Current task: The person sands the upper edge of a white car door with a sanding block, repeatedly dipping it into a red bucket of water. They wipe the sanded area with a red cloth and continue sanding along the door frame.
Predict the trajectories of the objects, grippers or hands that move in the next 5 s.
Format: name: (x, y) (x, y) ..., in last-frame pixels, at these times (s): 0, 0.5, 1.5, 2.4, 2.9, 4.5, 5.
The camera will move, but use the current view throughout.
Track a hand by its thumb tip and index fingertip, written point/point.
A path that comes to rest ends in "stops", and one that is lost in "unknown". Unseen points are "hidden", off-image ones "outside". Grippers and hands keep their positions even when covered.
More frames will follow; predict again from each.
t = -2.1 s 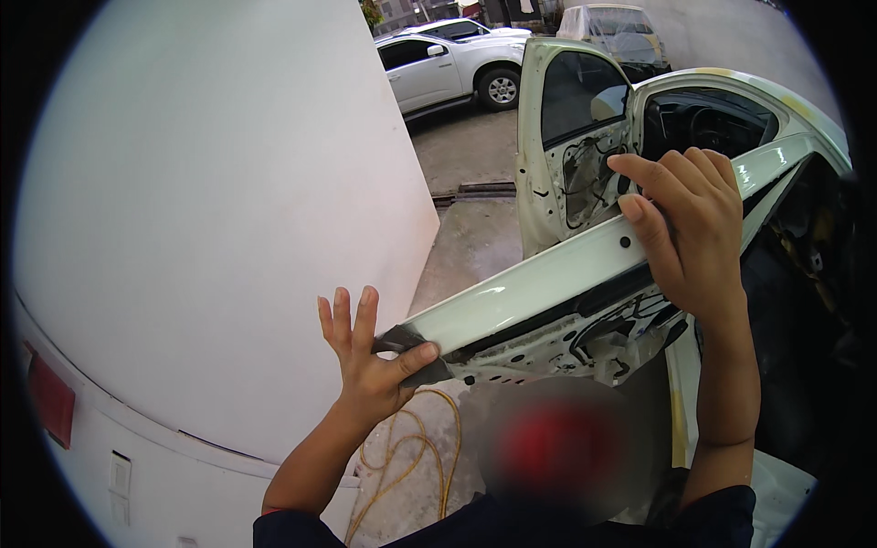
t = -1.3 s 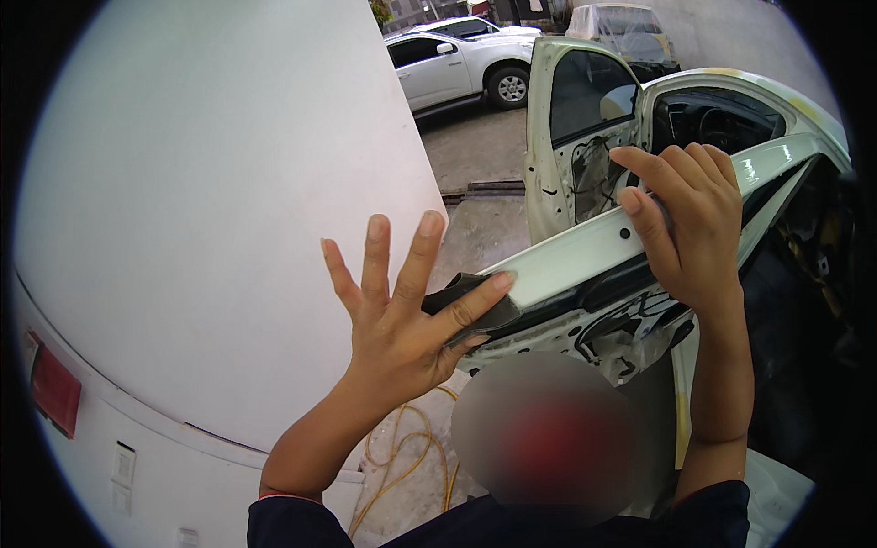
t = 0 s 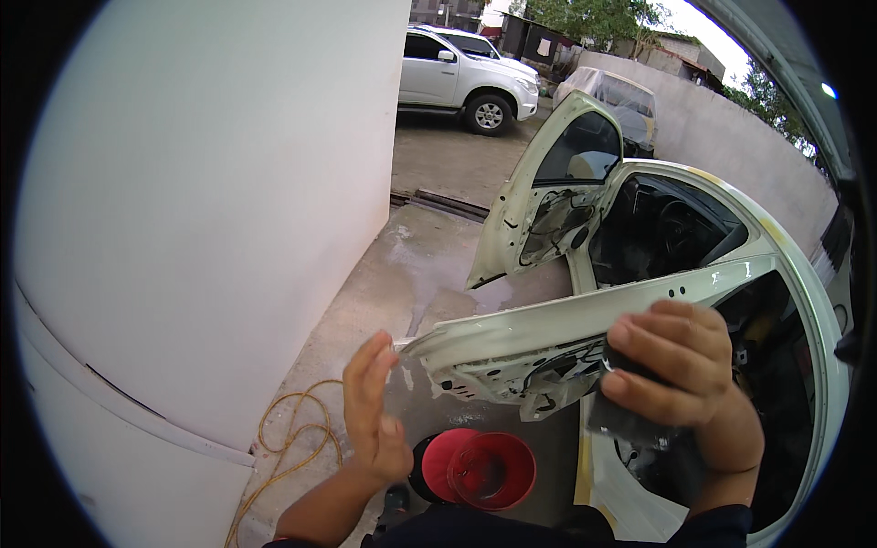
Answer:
dark gray folded sandpaper: (633, 406) (518, 336) (569, 418) (568, 323) (518, 333) (621, 263) (632, 258)
left hand: (392, 418)/(383, 340) (418, 330)/(438, 285) (511, 419)/(522, 414) (416, 321)/(454, 281) (419, 323)/(451, 282) outside outside
right hand: (606, 375)/(597, 376) (558, 355)/(489, 339) (584, 433)/(529, 355) (574, 335)/(520, 314) (549, 344)/(494, 340) (625, 301)/(595, 256) (640, 287)/(608, 246)

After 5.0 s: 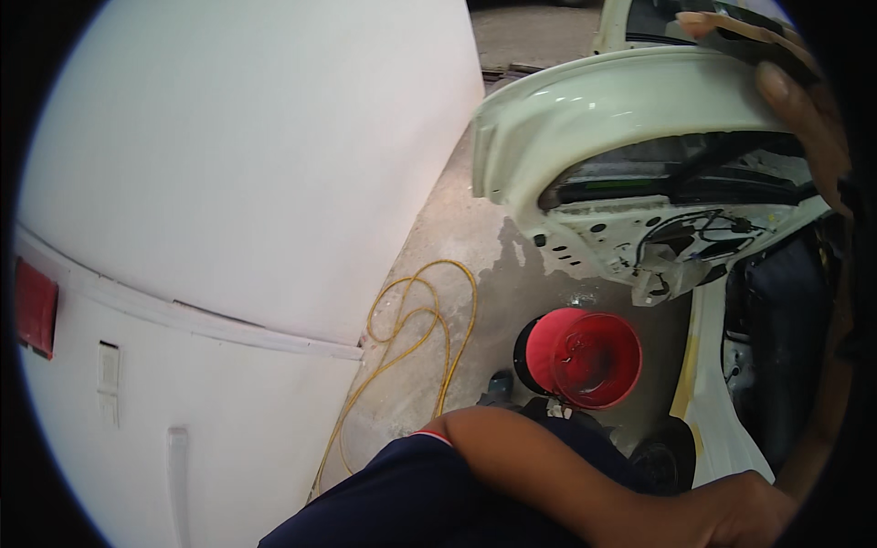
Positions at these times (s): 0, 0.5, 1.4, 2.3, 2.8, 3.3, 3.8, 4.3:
dark gray folded sandpaper: (747, 44) (743, 46) (671, 140) (677, 165) (674, 165) (673, 167) (639, 148) (746, 126)
right hand: (769, 81)/(712, 33) (747, 91)/(680, 36) (702, 150)/(625, 117) (691, 153)/(617, 127) (692, 171)/(617, 136) (696, 165)/(618, 138) (698, 164)/(608, 136) (743, 153)/(673, 96)

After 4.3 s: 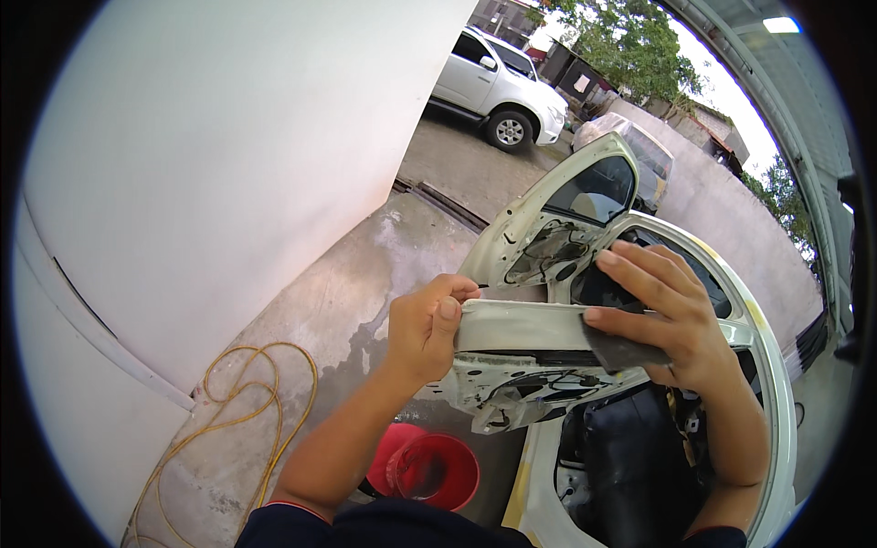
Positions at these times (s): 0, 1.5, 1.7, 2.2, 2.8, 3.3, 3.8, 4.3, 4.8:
dark gray folded sandpaper: (625, 342) (555, 342) (588, 335) (507, 309) (549, 324) (584, 330) (580, 327) (680, 358) (463, 473)
left hand: (449, 297)/(473, 291) (438, 303)/(465, 291) (439, 297)/(467, 287) (432, 283)/(465, 272) (386, 279)/(478, 274) (379, 285)/(475, 272) (385, 272)/(483, 278) (402, 268)/(471, 272) (534, 304)/(526, 251)
right hand: (616, 354)/(586, 320) (555, 351)/(512, 323) (574, 352)/(537, 320) (538, 333)/(506, 304) (537, 340)/(504, 313) (592, 347)/(568, 318) (564, 339)/(531, 310) (669, 371)/(674, 335) (464, 475)/(465, 462)

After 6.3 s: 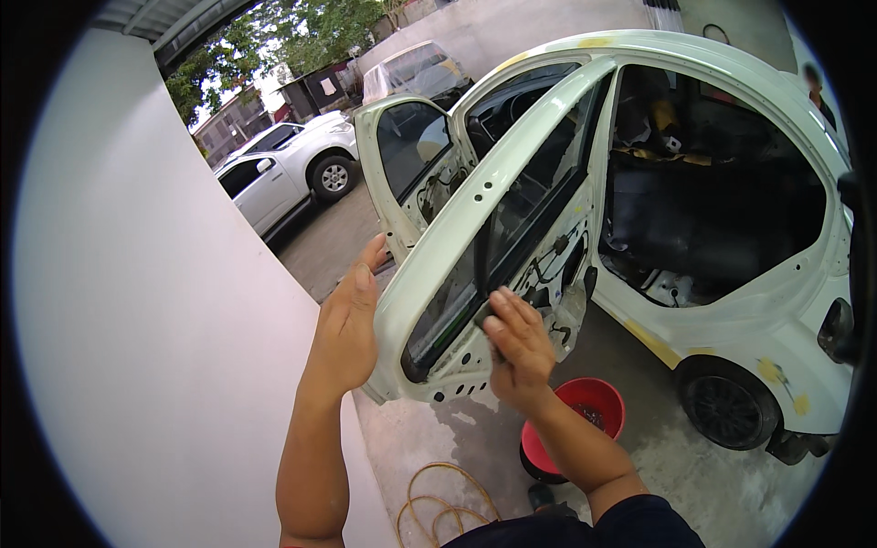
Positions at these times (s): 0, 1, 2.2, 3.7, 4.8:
dark gray folded sandpaper: (489, 315) (467, 224) (517, 146) (473, 193) (370, 347)
left hand: (357, 268)/(380, 240) (318, 278)/(372, 248) (325, 278)/(358, 248) (444, 155)/(447, 146) (501, 123)/(492, 101)
right hand: (489, 340)/(479, 323) (451, 274)/(436, 255) (481, 207)/(474, 174) (455, 250)/(463, 205) (370, 355)/(363, 323)

